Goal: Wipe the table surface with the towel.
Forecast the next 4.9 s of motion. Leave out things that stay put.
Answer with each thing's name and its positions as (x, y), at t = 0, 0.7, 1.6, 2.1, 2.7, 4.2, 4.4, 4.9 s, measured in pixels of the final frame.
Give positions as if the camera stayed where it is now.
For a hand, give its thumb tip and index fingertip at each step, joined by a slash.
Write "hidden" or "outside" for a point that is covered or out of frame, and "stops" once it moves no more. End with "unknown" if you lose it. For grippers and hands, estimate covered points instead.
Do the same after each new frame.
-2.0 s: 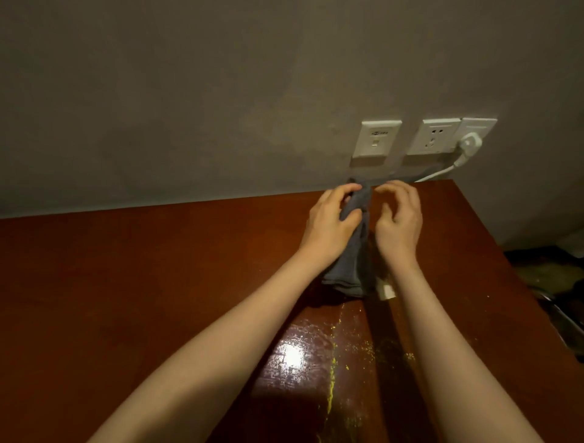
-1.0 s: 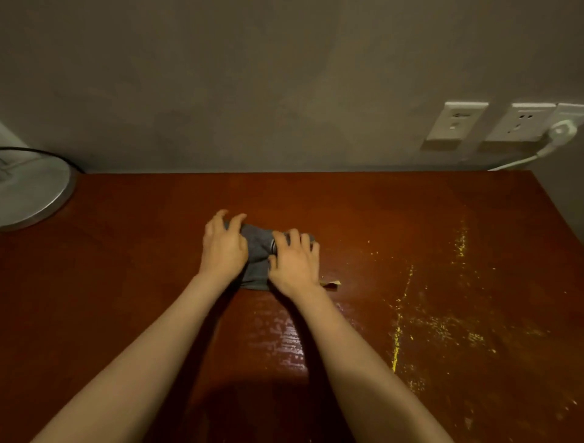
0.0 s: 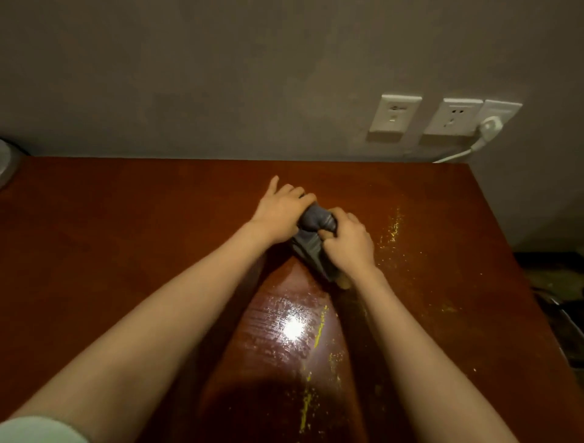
gray striped towel: (316, 237) (254, 272) (272, 278) (203, 322) (351, 313) (195, 397) (246, 397) (324, 400)
left hand: (296, 220)/(313, 197) (259, 245)/(269, 235) (278, 253)/(293, 238) (208, 293)/(227, 273) (359, 290)/(369, 277) (195, 370)/(216, 347) (244, 366)/(263, 343) (322, 369)/(337, 347)
right hand: (324, 231)/(327, 213) (261, 273)/(275, 258) (278, 277)/(292, 266) (204, 325)/(226, 302) (357, 317)/(375, 304) (199, 406)/(220, 379) (252, 407)/(271, 381) (332, 410)/(347, 382)

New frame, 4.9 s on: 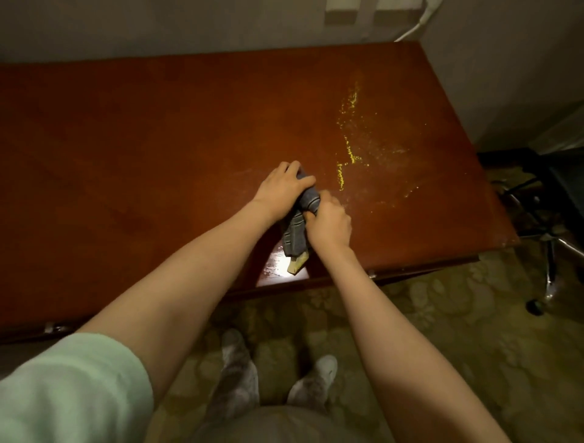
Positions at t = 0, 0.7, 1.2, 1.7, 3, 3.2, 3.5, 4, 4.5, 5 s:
gray striped towel: (302, 212) (233, 257) (364, 224) (310, 219) (400, 177) (440, 173) (450, 172) (351, 203) (301, 239) (390, 225)
left hand: (299, 191)/(309, 177) (229, 237)/(240, 217) (359, 197)/(365, 186) (305, 193)/(317, 176) (405, 150)/(414, 136) (445, 143)/(454, 131) (448, 142)/(460, 127) (351, 170)/(361, 154) (297, 208)/(307, 192) (388, 196)/(392, 183)
right hand: (308, 211)/(318, 196) (240, 255)/(248, 235) (374, 220)/(378, 203) (318, 219)/(323, 203) (409, 175)/(418, 163) (449, 169)/(458, 161) (459, 167)/(464, 155) (357, 199)/(362, 187) (307, 237)/(313, 218) (398, 223)/(399, 202)

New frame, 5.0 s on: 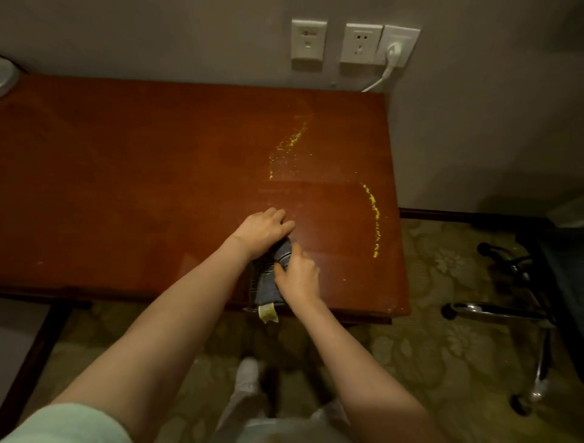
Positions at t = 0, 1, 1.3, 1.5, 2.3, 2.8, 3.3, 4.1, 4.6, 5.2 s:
gray striped towel: (273, 262) (354, 301) (393, 292) (395, 272) (335, 241) (342, 240) (374, 240) (336, 215) (377, 195) (418, 188)
left hand: (277, 233)/(287, 221) (343, 292)/(348, 263) (381, 286)/(380, 254) (379, 265)/(379, 238) (326, 220)/(336, 204) (313, 230)/(340, 214) (345, 247)/(361, 217) (333, 193)/(337, 180) (375, 174)/(380, 165) (416, 159)/(427, 149)
right hand: (277, 261)/(291, 242) (357, 301)/(355, 278) (392, 291)/(387, 270) (397, 266)/(389, 244) (349, 242)/(350, 222) (351, 242)/(354, 222) (384, 235)/(374, 217) (345, 211)/(348, 195) (385, 193)/(389, 180) (427, 183)/(432, 173)

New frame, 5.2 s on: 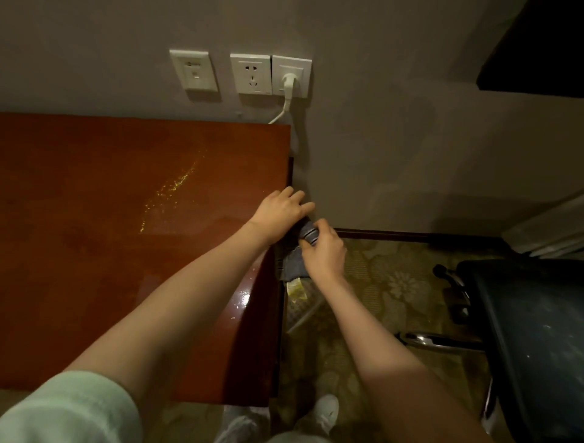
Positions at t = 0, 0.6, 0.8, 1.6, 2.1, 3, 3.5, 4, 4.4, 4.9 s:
gray striped towel: (297, 244) (189, 268) (199, 257) (258, 244) (188, 331) (192, 277) (96, 250) (137, 204) (206, 199) (284, 209)
left hand: (293, 212)/(309, 199) (186, 241)/(200, 222) (195, 231)/(209, 213) (260, 218)/(274, 204) (184, 311)/(200, 289) (174, 255)/(180, 239) (107, 217)/(91, 232) (141, 192)/(131, 188) (211, 188)/(199, 178) (293, 202)/(283, 194)
right hand: (303, 240)/(312, 227) (188, 266)/(206, 247) (203, 257)/(217, 237) (257, 243)/(273, 233) (191, 335)/(203, 309) (187, 282)/(201, 267) (98, 258)/(97, 245) (138, 218)/(146, 200) (213, 217)/(218, 199) (294, 228)/(296, 219)

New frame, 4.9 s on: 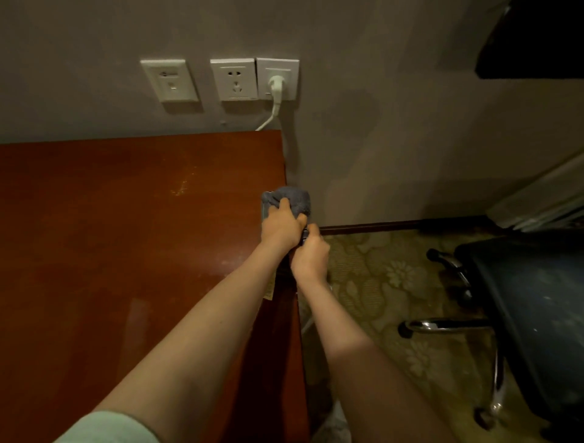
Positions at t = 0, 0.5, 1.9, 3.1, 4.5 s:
gray striped towel: (291, 222) (288, 205) (191, 159) (156, 142) (265, 178)
left hand: (300, 214)/(287, 205) (296, 197)/(283, 185) (195, 148)/(187, 142) (158, 133)/(151, 129) (270, 176)/(268, 167)
right hand: (306, 241)/(305, 231) (303, 228)/(295, 220) (205, 169)/(205, 165) (164, 151)/(163, 152) (259, 189)/(260, 192)

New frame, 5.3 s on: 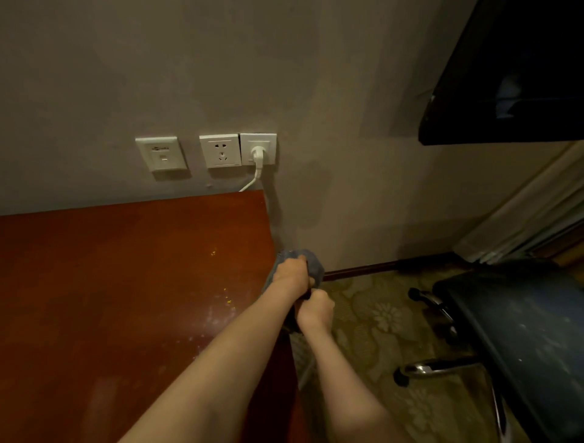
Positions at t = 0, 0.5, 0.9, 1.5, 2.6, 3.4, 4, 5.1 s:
gray striped towel: (300, 279) (199, 232) (197, 245) (220, 283) (294, 290) (281, 336) (289, 277) (247, 200)
left hand: (307, 276)/(301, 261) (204, 224)/(200, 202) (196, 239)/(193, 230) (222, 275)/(217, 264) (299, 264)/(282, 252) (289, 307)/(272, 305) (292, 250)/(275, 251) (239, 215)/(239, 190)
right hand: (308, 295)/(300, 300) (189, 245)/(188, 244) (191, 259)/(187, 261) (217, 302)/(220, 300) (293, 291)/(296, 294) (292, 347)/(289, 333) (287, 289)/(288, 279) (259, 201)/(248, 185)

